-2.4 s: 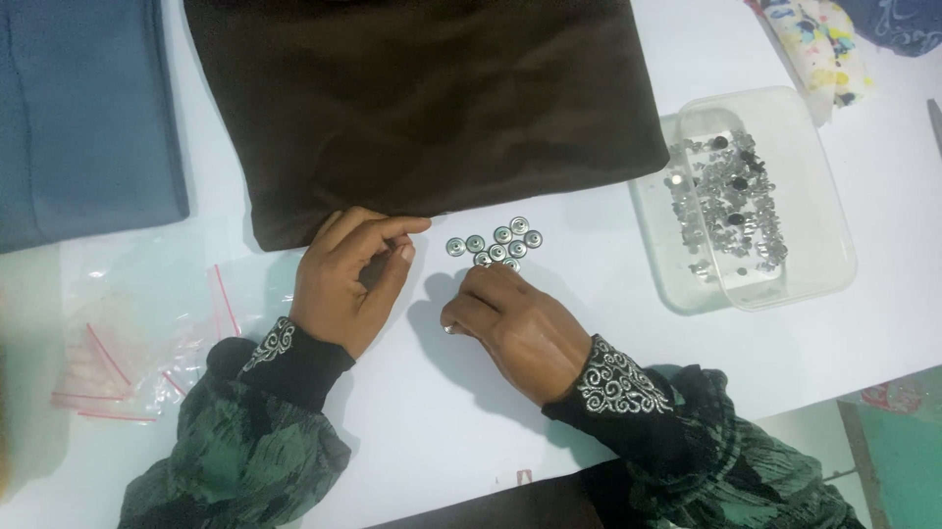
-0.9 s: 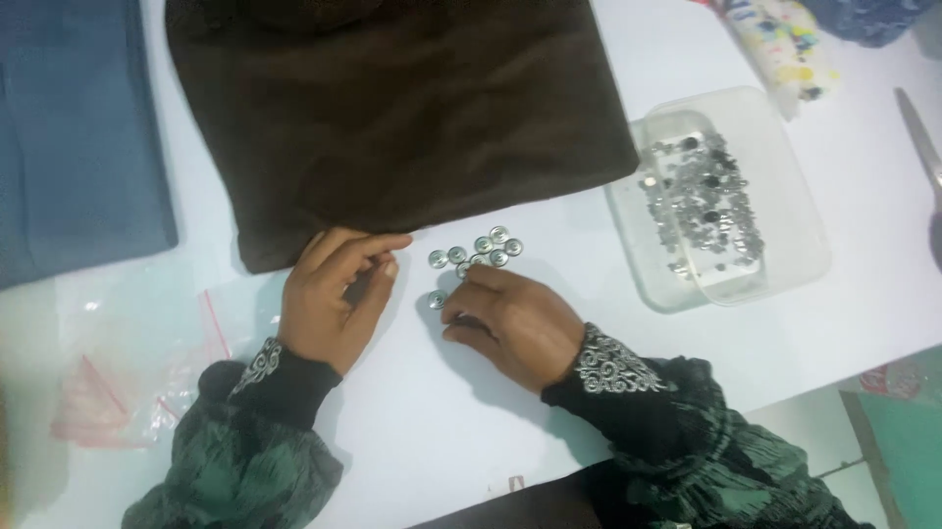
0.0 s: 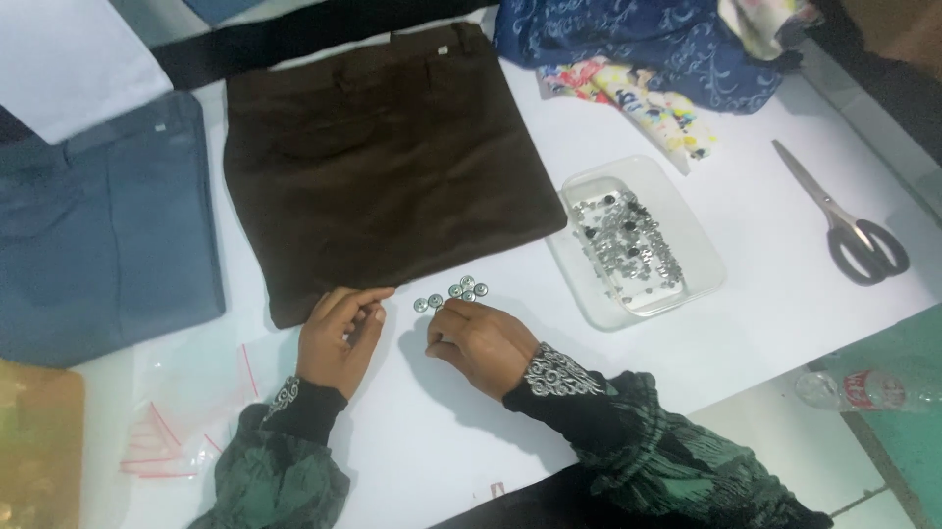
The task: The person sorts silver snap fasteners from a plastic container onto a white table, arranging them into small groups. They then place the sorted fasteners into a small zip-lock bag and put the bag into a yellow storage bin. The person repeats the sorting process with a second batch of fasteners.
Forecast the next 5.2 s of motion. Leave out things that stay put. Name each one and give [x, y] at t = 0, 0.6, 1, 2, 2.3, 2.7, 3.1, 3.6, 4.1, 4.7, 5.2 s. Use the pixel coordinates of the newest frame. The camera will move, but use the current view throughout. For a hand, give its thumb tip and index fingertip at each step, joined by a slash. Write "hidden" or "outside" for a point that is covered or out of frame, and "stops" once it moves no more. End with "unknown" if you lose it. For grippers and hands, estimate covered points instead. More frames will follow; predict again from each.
small clear zip-lock bag: hidden hidden hidden hidden hidden [258, 360] [268, 366] [312, 323] [291, 369] [300, 341] [330, 324]
pile of empty zip-lock bags: [188, 411] [188, 411] [188, 411] [188, 411] [185, 430] [173, 422] [175, 424] [183, 448] [148, 464] [218, 415] [203, 418]
left hand: [377, 308]/[390, 294] [373, 309]/[383, 296] [377, 305]/[384, 294] [158, 501]/[102, 477] [193, 502]/[162, 467] [198, 497]/[169, 460] [215, 495]/[192, 466] [236, 493]/[208, 468] [270, 399]/[240, 370] [179, 414]/[153, 407] [299, 333]/[314, 347]
right hand: [435, 343]/[436, 341] [677, 224]/[661, 207] [691, 221]/[686, 192] [307, 436]/[268, 411] [235, 467]/[204, 432] [276, 375]/[267, 355] [278, 386]/[277, 360] [339, 337]/[337, 346] [333, 396]/[328, 374] [320, 372]/[318, 373] [365, 344]/[357, 346]

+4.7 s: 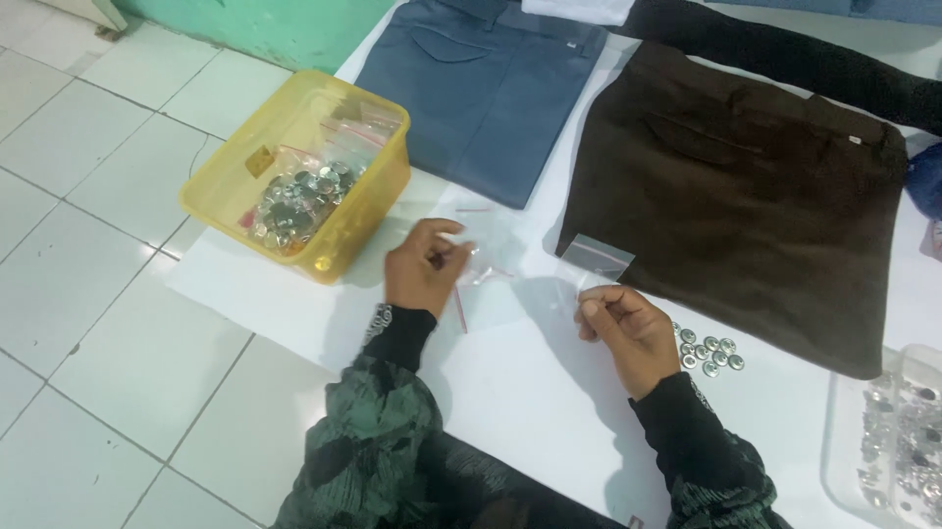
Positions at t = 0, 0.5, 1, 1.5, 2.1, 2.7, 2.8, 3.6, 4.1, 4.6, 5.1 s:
small clear zip-lock bag: [592, 273] [646, 283] [682, 300] [650, 321] [643, 325] [653, 320] [658, 322] [650, 313] [635, 299] [637, 311] [635, 310]
bunch of silver snap fasteners: [706, 351] [706, 351] [706, 351] [706, 351] [706, 351] [706, 351] [706, 351] [706, 351] [672, 332] [670, 353] [683, 359]
pile of empty zip-lock bags: [478, 269] [445, 259] stops
left hand: [466, 248]/[458, 230] [647, 275]/[628, 290] [669, 296]/[660, 294] [662, 321]/[635, 316] [649, 314]/[630, 318] [657, 315]/[680, 308] [671, 313]/[688, 309] [657, 316]/[663, 315] [672, 321]/[659, 311] [669, 333]/[659, 324] [668, 336]/[652, 330]
right hand: [588, 306]/[579, 305] [644, 318]/[631, 313] [679, 326]/[690, 294] [667, 333]/[672, 314] [655, 331]/[663, 316] [642, 351]/[660, 331] [646, 349]/[655, 336] [689, 332]/[671, 318] [670, 365]/[659, 332] [689, 343]/[678, 339] [673, 301]/[660, 286]

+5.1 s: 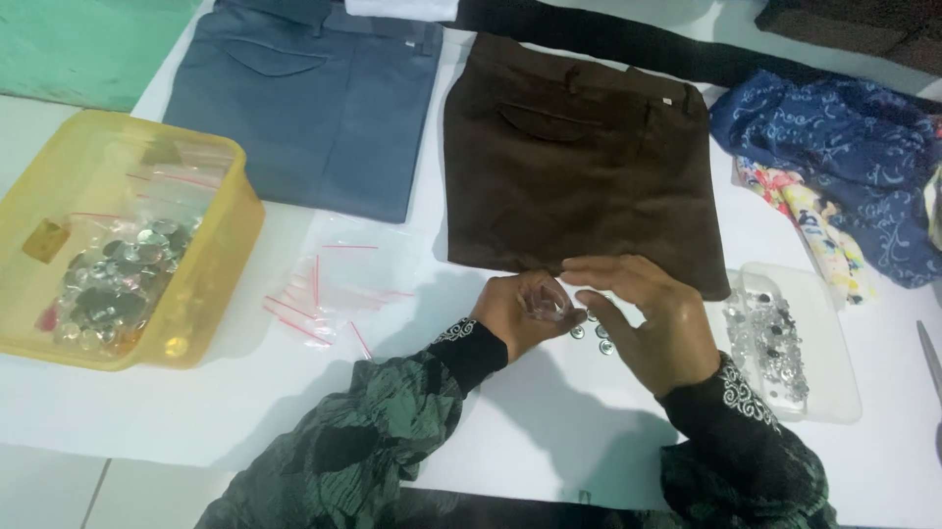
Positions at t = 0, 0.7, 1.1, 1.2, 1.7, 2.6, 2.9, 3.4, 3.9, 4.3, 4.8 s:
bunch of silver snap fasteners: [596, 335] [586, 336] [616, 336] [616, 336] [616, 336] [616, 336] [616, 336] [616, 336] [616, 336] hidden hidden
right hand: [577, 289]/[562, 278] [611, 332]/[599, 328] [617, 308]/[607, 289] [590, 304]/[581, 284] [579, 299]/[565, 285] [579, 355]/[563, 338] [617, 360]/[605, 354] [629, 303]/[623, 298] [616, 339]/[608, 318] [645, 404]/[626, 375] [642, 386]/[633, 388]

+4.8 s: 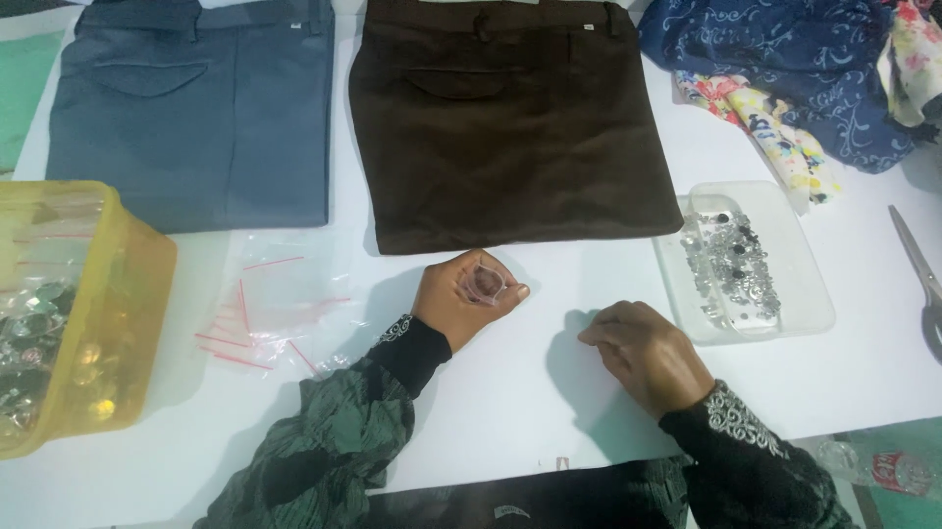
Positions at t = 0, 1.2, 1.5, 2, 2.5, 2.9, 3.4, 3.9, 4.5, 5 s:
small clear zip-lock bag: [484, 284] [487, 285] [489, 287] [486, 279] [512, 246] [505, 232] [504, 234] [511, 234] [510, 235] [518, 242]
bunch of silver snap fasteners: hidden hidden hidden hidden [496, 259] [493, 240] [499, 241] [506, 238] stops
left hand: [519, 298]/[508, 293] [516, 301]/[508, 295] [521, 296]/[509, 295] [523, 302]/[509, 264] [516, 286]/[506, 249] [492, 258]/[496, 247] [488, 254]/[495, 242] [504, 273]/[503, 240] [499, 266]/[498, 239] [501, 266]/[503, 246]
right hand: [598, 337]/[591, 341] [587, 332]/[580, 333] [554, 293]/[544, 291] [505, 285]/[510, 271] [531, 246]/[528, 239] [526, 254]/[521, 244] [510, 285]/[513, 241] [515, 270]/[511, 248] [525, 266]/[514, 246] [527, 261]/[518, 258]

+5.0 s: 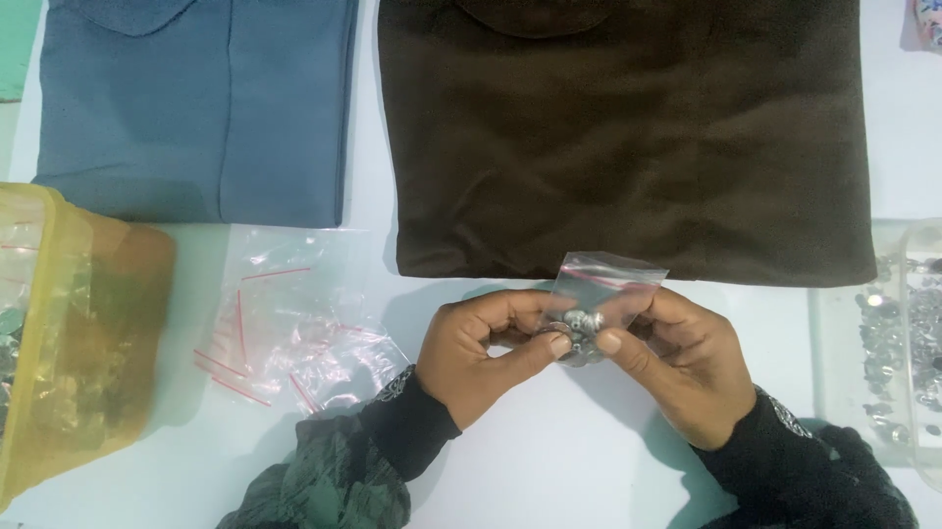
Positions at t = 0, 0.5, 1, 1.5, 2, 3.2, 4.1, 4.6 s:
small clear zip-lock bag: [596, 306] [591, 314] [573, 357] [569, 372] [567, 362] [581, 284] [602, 288] [635, 266]
bunch of silver snap fasteners: [578, 335] [574, 349] [566, 379] [565, 392] [562, 382] [572, 314] [582, 317] [596, 304]
left hand: [564, 343]/[572, 307] [565, 344]/[569, 318] [568, 354]/[565, 335] [572, 358]/[568, 350] [557, 336]/[571, 337] [557, 336]/[562, 290] [568, 342]/[567, 289] [555, 352]/[570, 275]
right hand: [605, 337]/[592, 326] [600, 336]/[588, 340] [589, 347]/[581, 353] [588, 353]/[576, 368] [608, 337]/[571, 353] [655, 303]/[628, 287] [612, 336]/[615, 307] [632, 295]/[644, 254]

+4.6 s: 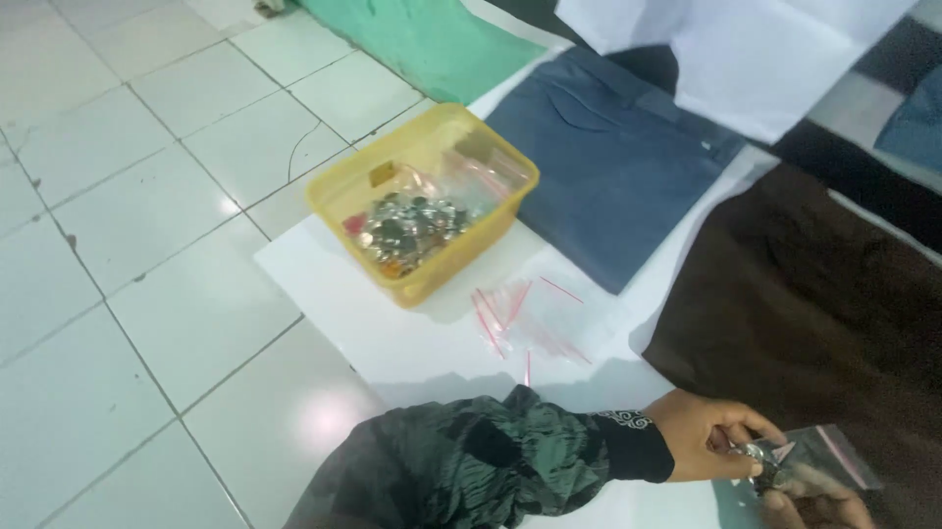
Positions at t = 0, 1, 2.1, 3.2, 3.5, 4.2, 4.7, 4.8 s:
small clear zip-lock bag: [810, 464] [529, 237] [481, 190] stops
bunch of silver snap fasteners: [765, 467] [516, 264] [472, 205] stops
pile of empty zip-lock bags: [530, 323] [530, 323] [530, 323] [546, 343] stops
left hand: [754, 467]/[780, 431] [484, 257]/[491, 202] [557, 344]/[586, 324] [543, 302]/[564, 284] [543, 299]/[563, 282] [546, 302]/[567, 285] stops
right hand: [769, 489]/[794, 468] [527, 277]/[547, 248] [576, 378]/[586, 354] [524, 374]/[579, 314] [526, 376]/[579, 317] stops

